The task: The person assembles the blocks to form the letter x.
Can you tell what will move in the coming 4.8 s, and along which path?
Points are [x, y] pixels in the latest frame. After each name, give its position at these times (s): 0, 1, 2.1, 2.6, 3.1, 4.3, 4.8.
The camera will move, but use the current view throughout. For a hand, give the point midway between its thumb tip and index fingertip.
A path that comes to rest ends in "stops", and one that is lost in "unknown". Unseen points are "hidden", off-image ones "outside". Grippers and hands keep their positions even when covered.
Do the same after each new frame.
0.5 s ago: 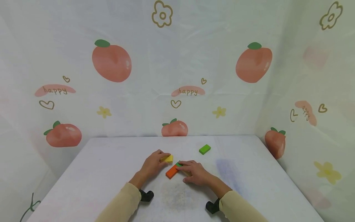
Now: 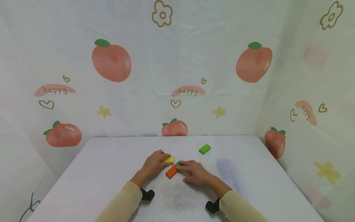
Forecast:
left hand: [168, 162] [170, 163] [173, 166] [173, 166] stops
right hand: [178, 175] [177, 176] [178, 176] [177, 176] [178, 176] [184, 162] [193, 157]

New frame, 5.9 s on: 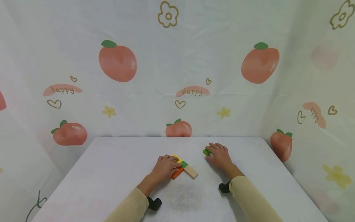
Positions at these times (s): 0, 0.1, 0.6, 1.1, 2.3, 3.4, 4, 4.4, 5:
light green rectangular block: [208, 151] [208, 151] [208, 151] [207, 152] [201, 157] [194, 160] [192, 161] stops
right hand: [205, 154] [205, 154] [205, 154] [205, 155] [199, 159] [191, 162] [189, 164] stops

